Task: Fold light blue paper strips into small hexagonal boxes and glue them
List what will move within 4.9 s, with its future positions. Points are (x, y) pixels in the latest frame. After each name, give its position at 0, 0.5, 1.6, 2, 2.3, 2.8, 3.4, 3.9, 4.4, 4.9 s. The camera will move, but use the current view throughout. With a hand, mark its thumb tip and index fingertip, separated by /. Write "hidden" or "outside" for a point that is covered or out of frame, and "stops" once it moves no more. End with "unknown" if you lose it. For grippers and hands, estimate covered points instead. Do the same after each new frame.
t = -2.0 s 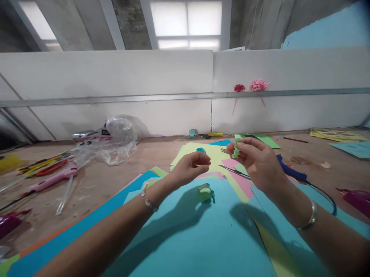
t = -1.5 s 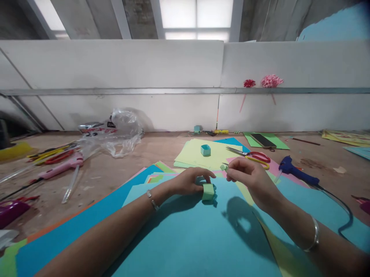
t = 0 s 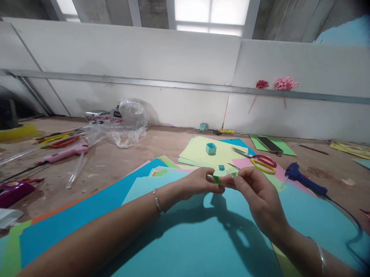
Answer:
left hand: (226, 192)/(219, 184) (221, 171)/(214, 175) (218, 175)/(221, 179) (219, 177)/(223, 180) (218, 174)/(221, 180) (223, 177)/(223, 185) (221, 179)/(221, 182) (218, 182)/(222, 182) stops
right hand: (235, 176)/(237, 181) (242, 177)/(243, 183) (230, 179)/(228, 189) (228, 181)/(226, 186) (228, 187)/(222, 183) (227, 185)/(222, 185) (231, 187)/(221, 182) (226, 181)/(221, 182) (230, 179)/(223, 179) (229, 179)/(221, 175)

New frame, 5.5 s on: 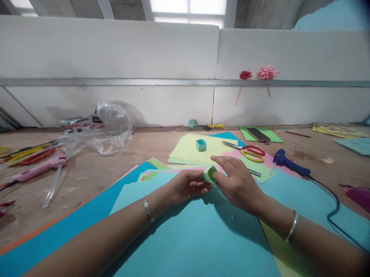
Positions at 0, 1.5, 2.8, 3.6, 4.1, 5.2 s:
green hexagonal paper box: (210, 175) (211, 184) (200, 176) stops
dark blue glue gun: (290, 163) (290, 163) hidden (236, 159) (231, 167) (230, 170)
left hand: (206, 173)/(209, 175) (208, 182)/(205, 185) (200, 171)/(202, 171) stops

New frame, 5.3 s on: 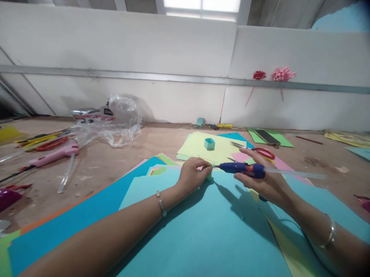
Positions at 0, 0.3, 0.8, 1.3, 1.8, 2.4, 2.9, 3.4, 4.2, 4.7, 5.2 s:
green hexagonal paper box: (210, 175) (210, 175) (209, 171) (216, 166) (229, 162) (224, 165) (224, 166) (225, 167) (227, 167) hidden hidden
light blue hexagonal paper box: (209, 144) (209, 144) (209, 144) (209, 144) (209, 139) (212, 163) (214, 168) (216, 167) (219, 168) (219, 167) (216, 170)
dark blue glue gun: (246, 170) (268, 154) (326, 170) stops
left hand: (208, 168)/(211, 170) (208, 168)/(210, 170) (207, 166)/(209, 159) (206, 156)/(203, 150) (210, 145)/(206, 141) (206, 171)/(208, 160) (212, 177)/(210, 165) (217, 175)/(212, 162) (220, 177)/(212, 164) (217, 178)/(213, 164) (215, 173)/(211, 163)
right hand: (234, 172)/(238, 150) (258, 159)/(267, 135) (267, 151)/(269, 140) (219, 153)/(225, 143) (227, 152)/(230, 146) (227, 157)/(219, 144) (226, 160)/(221, 140) (221, 164)/(216, 145) (224, 163)/(216, 150) (226, 162)/(216, 152) (221, 163)/(212, 161)

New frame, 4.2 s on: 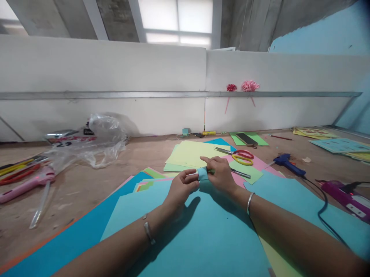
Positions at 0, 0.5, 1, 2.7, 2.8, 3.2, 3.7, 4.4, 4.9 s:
green hexagonal paper box: (210, 172) hidden hidden hidden hidden hidden (204, 168) (203, 168) (200, 170)
light blue hexagonal paper box: (203, 174) (203, 173) (201, 176) (201, 173) (200, 174) (197, 176) (192, 168) stops
right hand: (207, 169)/(199, 158) (209, 168)/(199, 160) (204, 169)/(197, 168) (205, 171)/(197, 166) (204, 171)/(196, 166) (200, 173)/(196, 172) (198, 184)/(195, 154) (202, 173)/(199, 163) (201, 175)/(203, 170)

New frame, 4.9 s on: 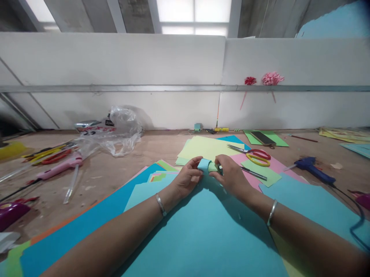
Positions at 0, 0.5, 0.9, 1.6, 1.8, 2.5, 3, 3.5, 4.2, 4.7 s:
left hand: (204, 175)/(202, 158) (207, 173)/(203, 158) (207, 172)/(202, 158) (213, 176)/(208, 158) (211, 175)/(207, 157) (214, 176)/(209, 159) (213, 178)/(210, 161) (215, 179)/(212, 162) (213, 170)/(213, 164) (213, 171)/(208, 165)
right hand: (213, 172)/(216, 167) (215, 168)/(214, 163) (218, 166)/(211, 161) (212, 169)/(213, 167) (211, 171)/(210, 165) (214, 168)/(211, 164) (212, 171)/(207, 167) (213, 169)/(209, 165) (212, 169)/(211, 164) (211, 173)/(207, 167)

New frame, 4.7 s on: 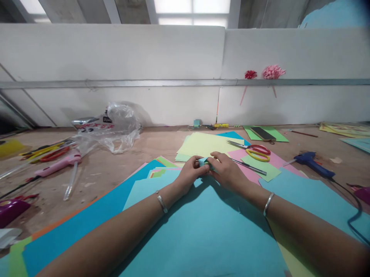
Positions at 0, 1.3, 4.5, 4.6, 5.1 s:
green hexagonal paper box: (209, 165) (209, 164) (183, 129) stops
light blue hexagonal paper box: (203, 163) (204, 163) (181, 125) stops
left hand: (213, 167)/(207, 161) (211, 171)/(208, 156) (182, 120)/(180, 119) (182, 122)/(181, 121) (183, 130)/(184, 122)
right hand: (210, 168)/(206, 163) (213, 166)/(208, 159) (211, 176)/(209, 178) stops

